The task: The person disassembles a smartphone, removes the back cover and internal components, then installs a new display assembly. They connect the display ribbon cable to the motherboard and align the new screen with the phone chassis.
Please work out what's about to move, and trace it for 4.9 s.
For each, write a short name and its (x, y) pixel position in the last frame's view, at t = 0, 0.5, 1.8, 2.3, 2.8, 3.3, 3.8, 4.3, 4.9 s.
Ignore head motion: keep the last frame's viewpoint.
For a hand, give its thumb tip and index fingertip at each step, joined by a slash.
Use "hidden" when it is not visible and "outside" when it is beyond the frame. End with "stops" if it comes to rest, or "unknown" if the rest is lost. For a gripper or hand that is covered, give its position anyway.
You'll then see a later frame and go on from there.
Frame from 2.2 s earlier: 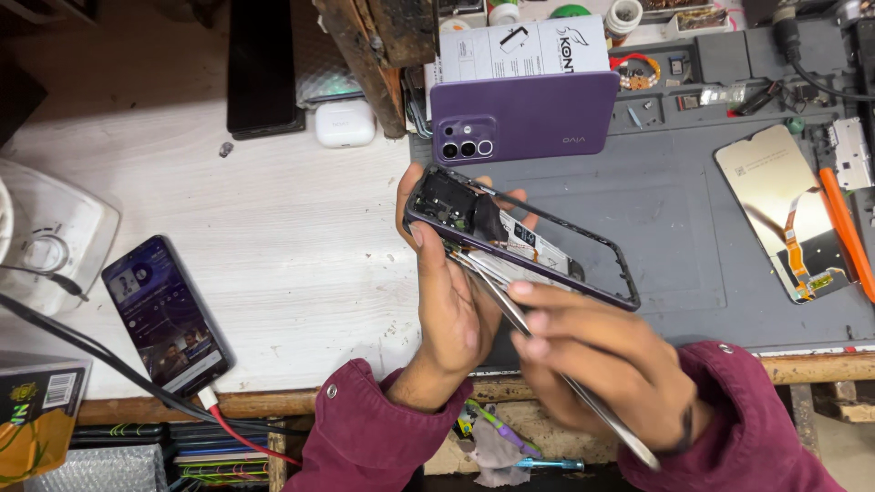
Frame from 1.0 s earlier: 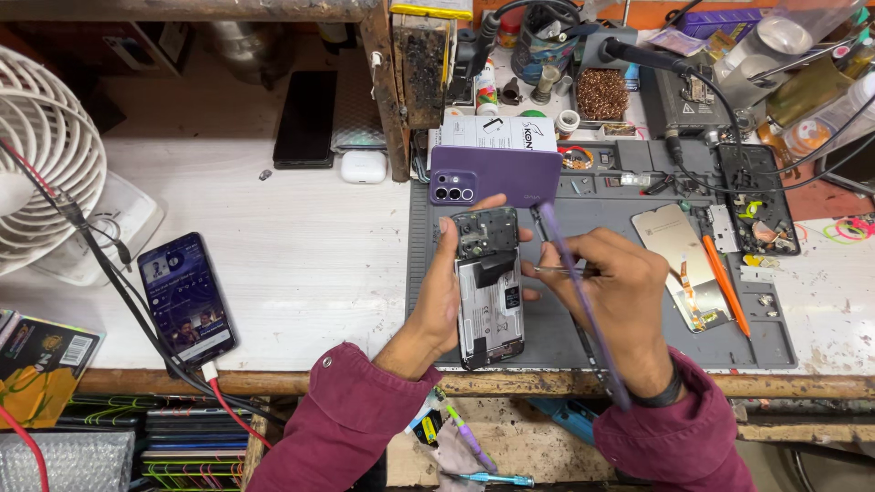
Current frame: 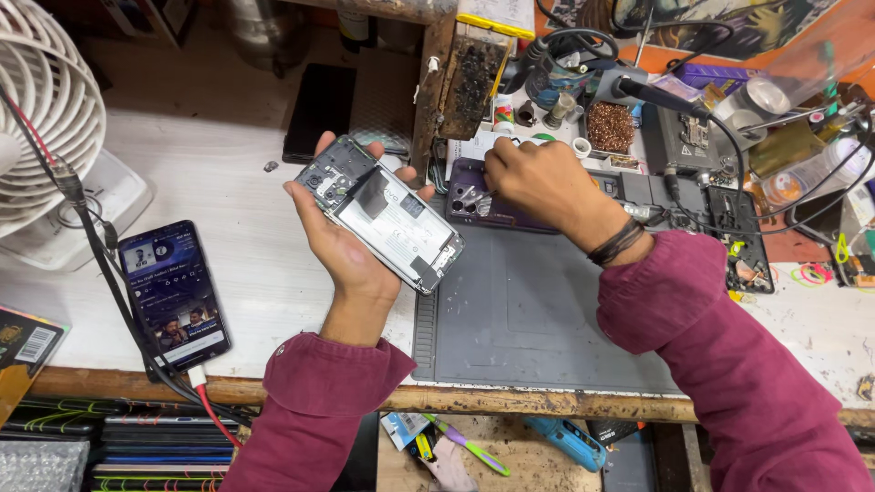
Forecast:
phone chassis with battery and motherboard: (379, 215) (430, 235) (487, 300) (465, 275) (460, 254) (522, 316) (524, 337) (515, 335) (515, 335)
metal tweezers: (481, 197) (506, 458) (527, 482) stops
black motherboard cover: (335, 172) (412, 179) (528, 192) (552, 197) (557, 220) stops
left hand: (287, 189)/(332, 135) (363, 168)/(430, 140) (472, 220)/(537, 240) (432, 201)/(502, 196) (407, 221)/(443, 182) (480, 291)/(476, 236) (471, 371)/(490, 278) (420, 268)/(423, 276) (357, 197)/(400, 221)
right hand: (501, 179)/(505, 165) (530, 468)/(518, 430) (535, 210)/(541, 159) (562, 202)/(564, 162) (482, 309)/(495, 216) (549, 358)/(549, 275) (577, 375)/(594, 283) (618, 329)/(641, 299) (464, 427)/(472, 410)

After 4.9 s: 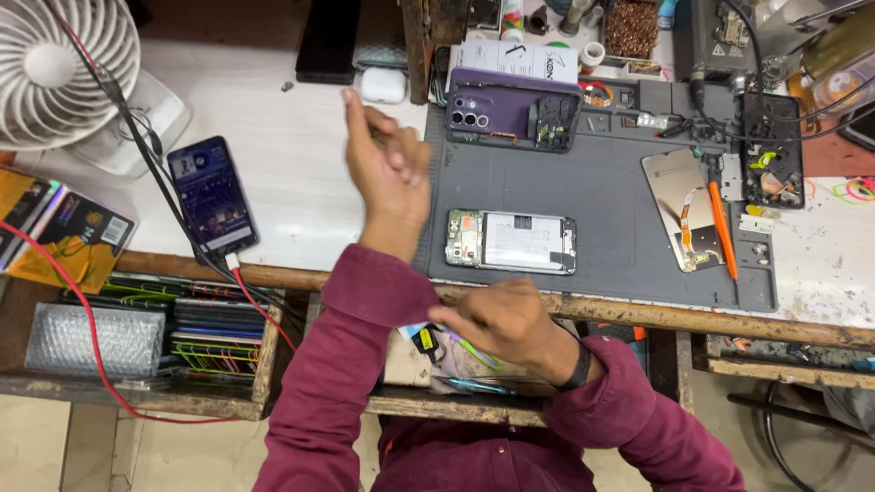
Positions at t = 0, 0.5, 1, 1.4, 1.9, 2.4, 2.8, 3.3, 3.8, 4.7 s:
white Konta display sleeve: (514, 61) (514, 61) (514, 61) (514, 55) (532, 40) outside (544, 142) (551, 151) (542, 162) (532, 156)
left hand: (342, 92)/(386, 117) (289, 55)/(297, 60) outside (428, 75)/(414, 111) (452, 92)/(431, 118) (459, 100)/(439, 116) (486, 133)/(490, 112) (466, 143)/(491, 113) (503, 219)/(507, 167) (498, 213)/(513, 97)
right hand: (446, 315)/(455, 300) (698, 18)/(699, 2) outside/(621, 5) (545, 75)/(562, 33) (560, 42)/(576, 20) outside (591, 142)/(605, 111) (597, 178)/(602, 160) (571, 175)/(594, 121) (594, 171)/(580, 147)

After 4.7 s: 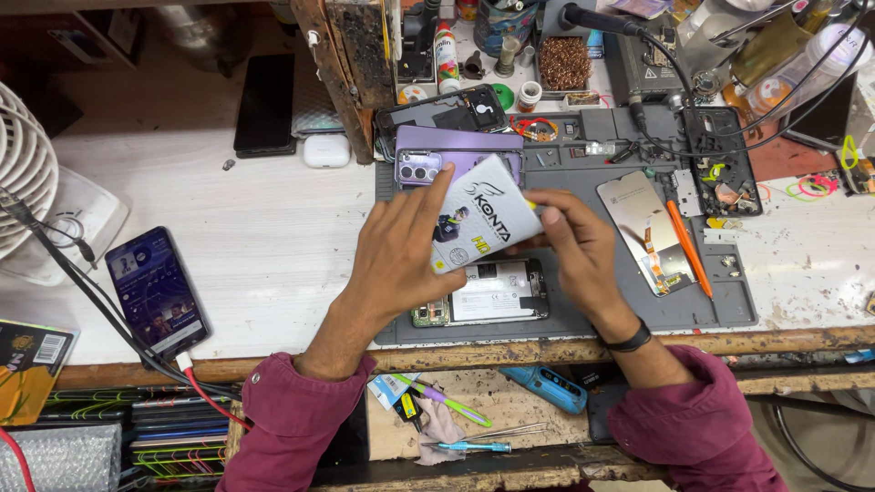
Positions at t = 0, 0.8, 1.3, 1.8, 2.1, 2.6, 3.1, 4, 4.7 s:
white Konta display sleeve: (476, 219) (431, 197) (248, 224) stops
new display assembly with ribbon cable: hidden (554, 181) (534, 177) (475, 217) (488, 218) (497, 205) (506, 228) (478, 208) (483, 217)
left hand: (457, 272)/(446, 163) (405, 250)/(409, 164) (372, 223)/(353, 154) (413, 225)/(412, 212) (421, 230)/(417, 237) (438, 246)/(442, 236) (491, 315)/(483, 245) (450, 232)/(445, 195) (460, 244)/(454, 208)
right hand: (545, 217)/(527, 194) (609, 178)/(604, 184) (613, 172)/(599, 179) (537, 224)/(545, 207) (539, 229)/(556, 220) (582, 207)/(573, 151) (541, 218)/(553, 169) (490, 303)/(520, 180) (508, 263)/(543, 173)

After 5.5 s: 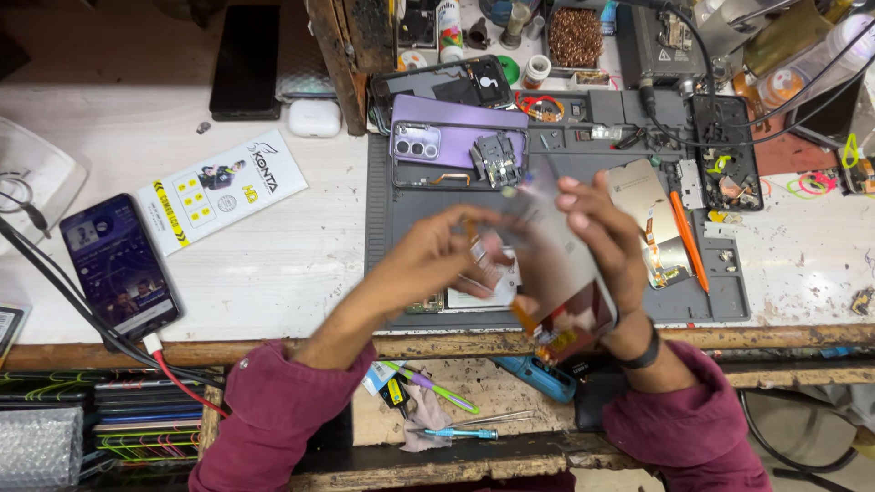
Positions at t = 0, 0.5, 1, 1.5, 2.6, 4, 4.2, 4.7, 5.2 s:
new display assembly with ribbon cable: (558, 260) (557, 258) (569, 280) (577, 275) (556, 276) (575, 267) (572, 264) (561, 256) (558, 259)
left hand: (486, 251)/(501, 221) (475, 298)/(499, 253) (435, 289)/(440, 281) (431, 288)/(437, 278) (427, 283)/(428, 283) (437, 315)/(443, 280) (443, 323)/(444, 284) (449, 332)/(440, 287) (452, 328)/(430, 280)
right hand: (521, 287)/(571, 215) (534, 300)/(548, 221) (548, 314)/(547, 253) (558, 314)/(556, 251) (468, 302)/(455, 284) (480, 305)/(465, 285) (475, 301)/(466, 281) (470, 288)/(461, 269) (475, 276)/(465, 261)

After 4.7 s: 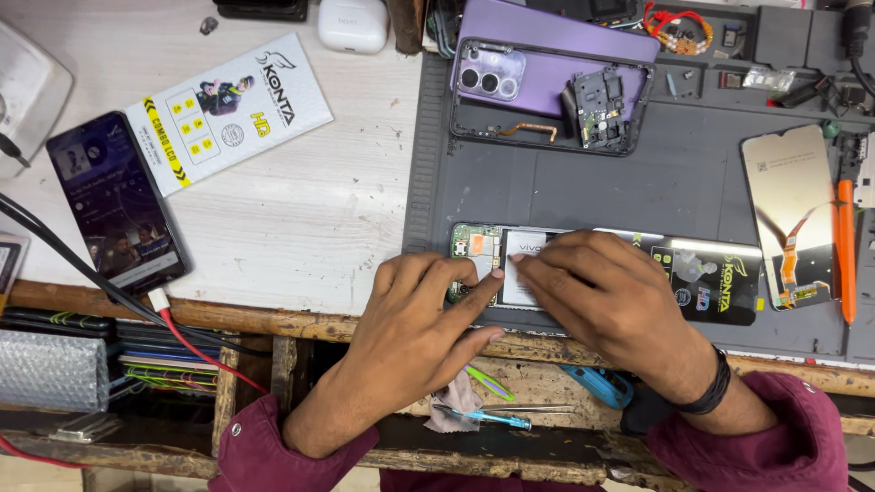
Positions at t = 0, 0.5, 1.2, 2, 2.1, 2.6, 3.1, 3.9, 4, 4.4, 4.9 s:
new display assembly with ribbon cable: (675, 277) (678, 283) (686, 283) (681, 287) (678, 287) (680, 286) (681, 286) (679, 277) (679, 277) (680, 274) (695, 283)
left hand: (497, 340)/(493, 281) (500, 332)/(481, 265) (518, 346)/(503, 278) (509, 352)/(495, 290) (511, 354)/(495, 292) (507, 355)/(494, 295) (505, 359)/(492, 299) (502, 361)/(492, 309) (502, 361)/(493, 309) (490, 360)/(475, 309) (475, 326)/(478, 280)
right hand: (531, 286)/(525, 263) (542, 270)/(532, 249) (546, 265)/(539, 245) (523, 287)/(510, 266) (519, 287)/(505, 266) (518, 298)/(503, 277) (517, 307)/(495, 280) (510, 315)/(490, 278) (510, 315)/(488, 276) (525, 317)/(489, 276) (523, 316)/(526, 237)

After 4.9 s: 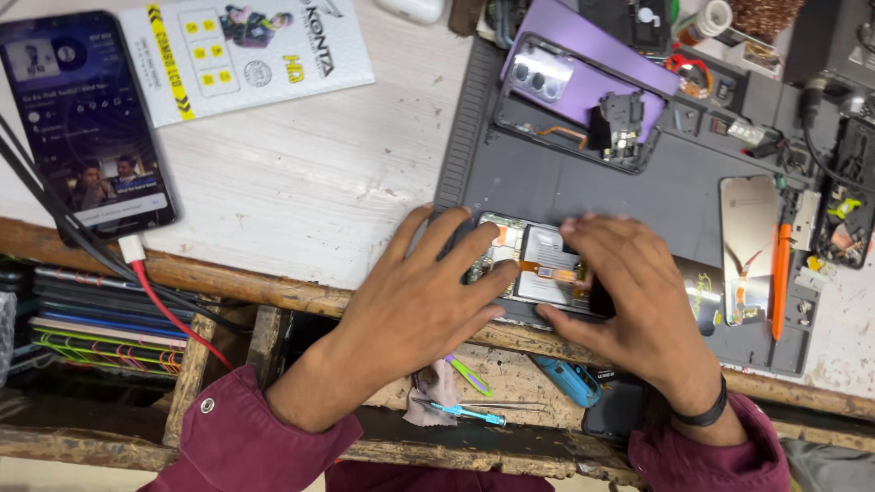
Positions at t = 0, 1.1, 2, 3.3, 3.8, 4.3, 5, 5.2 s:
new display assembly with ribbon cable: (677, 292) (658, 293) stops
left hand: (499, 315)/(510, 268) (506, 266)/(509, 237) (505, 281)/(537, 273) (511, 249)/(515, 238) (512, 233)/(501, 230) (518, 257)/(521, 243) (504, 249)/(523, 235) (502, 259)/(522, 243)
right hand: (543, 309)/(565, 232) (557, 320)/(591, 234) (567, 321)/(595, 237) (547, 323)/(581, 235) (547, 321)/(583, 238) (547, 320)/(581, 239) (547, 314)/(578, 234) (547, 310)/(577, 233)

